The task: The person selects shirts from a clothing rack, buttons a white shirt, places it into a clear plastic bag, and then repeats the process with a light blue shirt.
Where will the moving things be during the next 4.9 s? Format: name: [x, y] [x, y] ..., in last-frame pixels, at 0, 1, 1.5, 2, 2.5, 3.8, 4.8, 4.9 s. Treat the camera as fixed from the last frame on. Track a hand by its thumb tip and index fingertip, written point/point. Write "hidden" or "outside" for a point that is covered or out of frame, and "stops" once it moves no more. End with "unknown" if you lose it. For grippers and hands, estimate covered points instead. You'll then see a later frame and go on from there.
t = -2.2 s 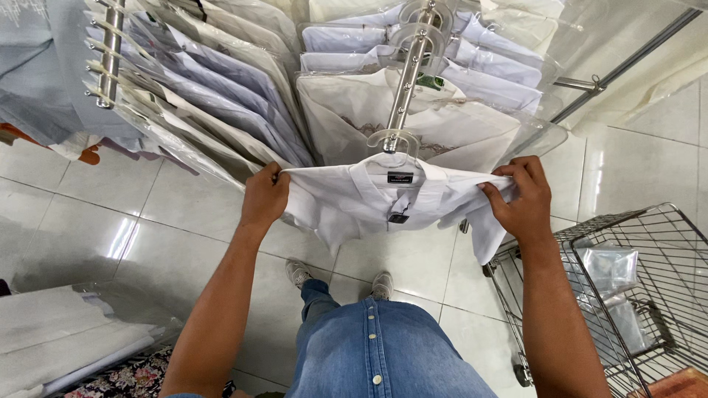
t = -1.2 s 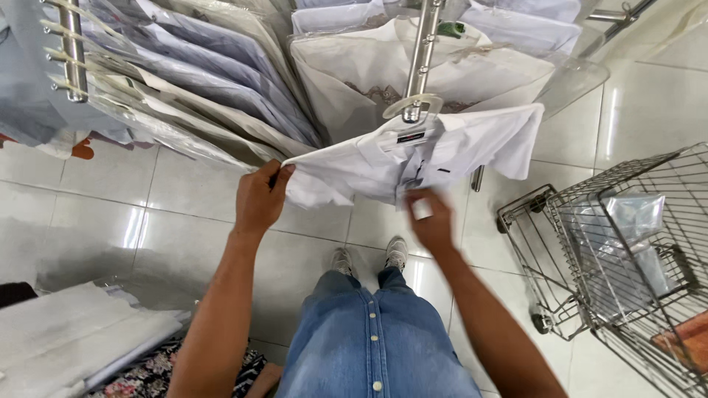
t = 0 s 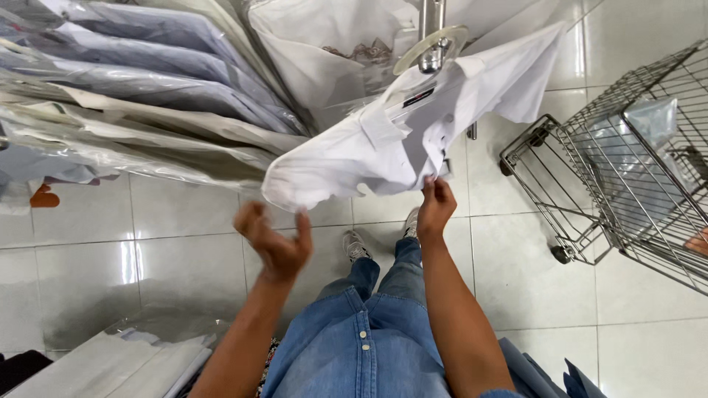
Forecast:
white collared shirt on a hanger: [412, 135] [401, 154] [397, 152] stops
left hand: [302, 210]/[271, 216] [380, 234]/[385, 214] [385, 225]/[383, 224] [388, 233]/[388, 230] [387, 233]/[393, 229] [389, 221]/[386, 219] [391, 231]/[389, 216] [395, 229]/[398, 219]
right hand: [429, 175]/[429, 174] [398, 227]/[397, 225] [396, 223]/[399, 222] [394, 240]/[396, 241] [399, 237]/[397, 231] [397, 230]/[399, 229] [398, 227]/[405, 227] [399, 215]/[410, 210]

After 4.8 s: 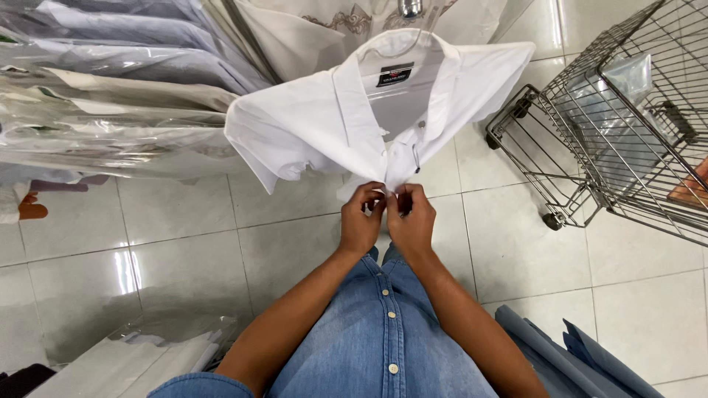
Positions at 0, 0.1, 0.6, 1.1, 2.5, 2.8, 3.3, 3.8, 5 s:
white collared shirt on a hanger: [382, 116] [383, 117] [390, 114] [394, 115] [407, 111] [408, 112] [405, 112] [405, 110] [412, 110]
left hand: [385, 199]/[382, 185] [389, 198]/[391, 187] [399, 199]/[403, 194] [411, 197]/[415, 189] [414, 164]/[416, 158] [424, 161]/[426, 155] [419, 161]/[423, 155] [421, 161]/[425, 155] [427, 153]/[420, 150]
right hand: [391, 194]/[398, 193] [391, 181]/[401, 175] [414, 167]/[416, 160] [419, 159]/[421, 161] [424, 159]/[424, 165] [425, 157]/[426, 163] [425, 161]/[426, 166] [425, 160]/[425, 162] [432, 156]/[433, 156]

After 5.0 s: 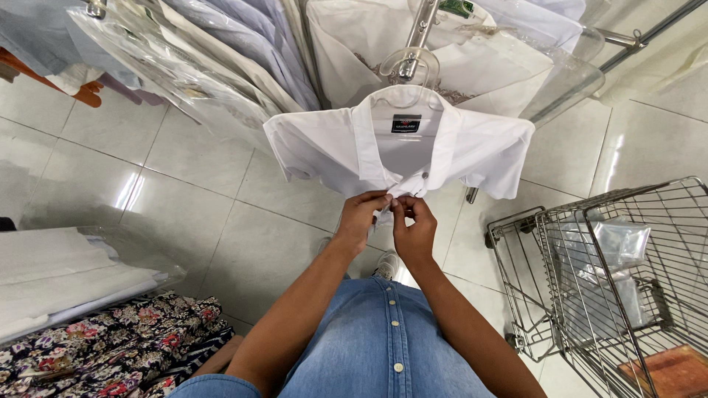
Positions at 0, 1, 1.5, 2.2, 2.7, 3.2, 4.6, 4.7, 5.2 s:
left hand: [394, 196]/[392, 193] [396, 195]/[393, 194] [395, 203]/[384, 200] [390, 199]/[383, 181] [389, 164]/[381, 169] [395, 181]/[380, 185] [397, 178]/[402, 174] [399, 180]/[407, 175] [398, 191]/[411, 176]
right hand: [397, 200]/[398, 201] [398, 203]/[396, 201] [402, 208]/[399, 209] [422, 197]/[424, 201] [399, 211]/[405, 217] [399, 201]/[405, 206] [393, 201]/[397, 203] [400, 192]/[405, 193] [410, 187]/[411, 188]

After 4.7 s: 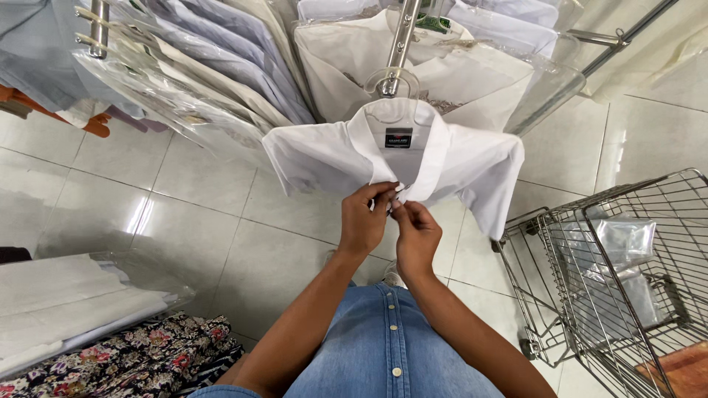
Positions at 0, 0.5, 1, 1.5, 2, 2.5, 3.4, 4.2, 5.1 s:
white collared shirt on a hanger: [394, 168] [396, 166] [396, 164] [394, 165] [397, 163] [397, 160] [394, 160] [392, 165] [410, 170]
left hand: [390, 191]/[398, 186] [390, 202]/[402, 186] [394, 211]/[406, 191] [398, 201]/[405, 195] [396, 191]/[400, 187] [396, 186]/[391, 191] [361, 153]/[359, 149] [328, 122]/[334, 123] [302, 169]/[292, 167]
right hand: [393, 202]/[398, 202] [402, 197]/[404, 198] [408, 201]/[409, 191] [410, 206]/[408, 197] [403, 195]/[401, 196] [407, 190]/[400, 196] [417, 139]/[440, 106] [460, 141]/[460, 130] [518, 184]/[531, 143]

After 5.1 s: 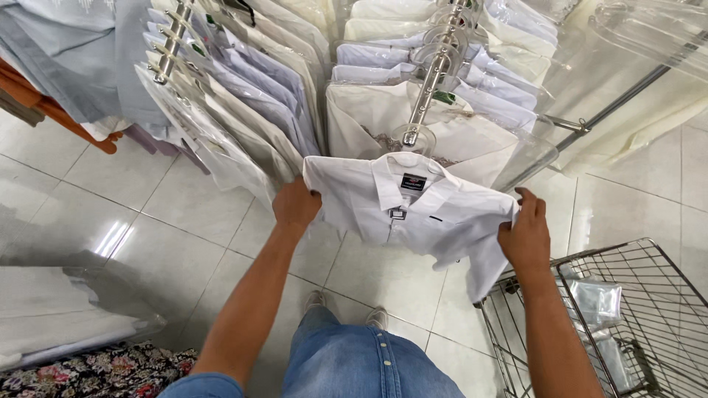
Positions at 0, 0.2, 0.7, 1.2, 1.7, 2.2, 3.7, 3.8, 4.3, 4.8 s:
clear plastic garment bag: [603, 359] [603, 359] [603, 359] [603, 359] [603, 359] [603, 359] [649, 374] [663, 381] outside [612, 330]
left hand: [315, 194]/[305, 192] [311, 208]/[299, 217] [288, 234]/[270, 235] [325, 239]/[317, 251] [318, 306]/[315, 301] [332, 311]/[326, 309] outside/[644, 373] outside/[660, 373] [704, 353]/[699, 340] [546, 248]/[536, 251]
right hand: [507, 226]/[518, 191] [504, 238]/[527, 221] [491, 269]/[510, 261] [444, 254]/[454, 252] [435, 376]/[450, 390] outside [633, 380]/[631, 384] [652, 382]/[652, 382] outside outside

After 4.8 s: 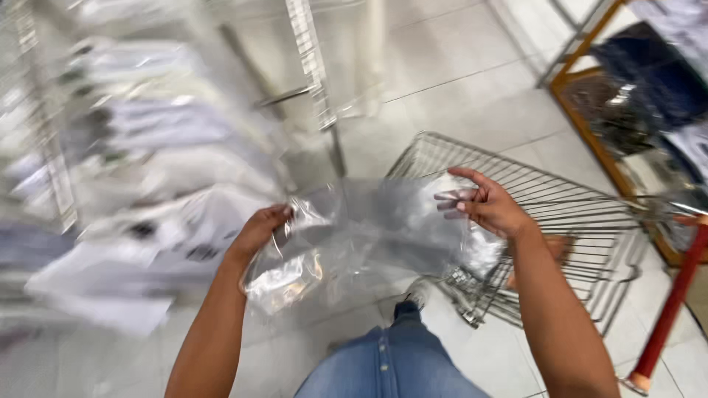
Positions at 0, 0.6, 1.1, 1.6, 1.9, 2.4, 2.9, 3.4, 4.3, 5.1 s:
clear plastic garment bag: [365, 238] [220, 313] outside [155, 379] [144, 390] outside [159, 395] [224, 389] outside outside
left hand: [293, 209]/[298, 214] [261, 352]/[207, 329] [156, 369]/[160, 377] outside outside outside outside outside outside outside
right hand: [453, 210]/[447, 169] [196, 275]/[210, 284] outside/[165, 381] [178, 263]/[163, 251] [164, 262]/[164, 269] outside/[118, 374] [185, 367]/[189, 360] outside outside outside/[218, 384]

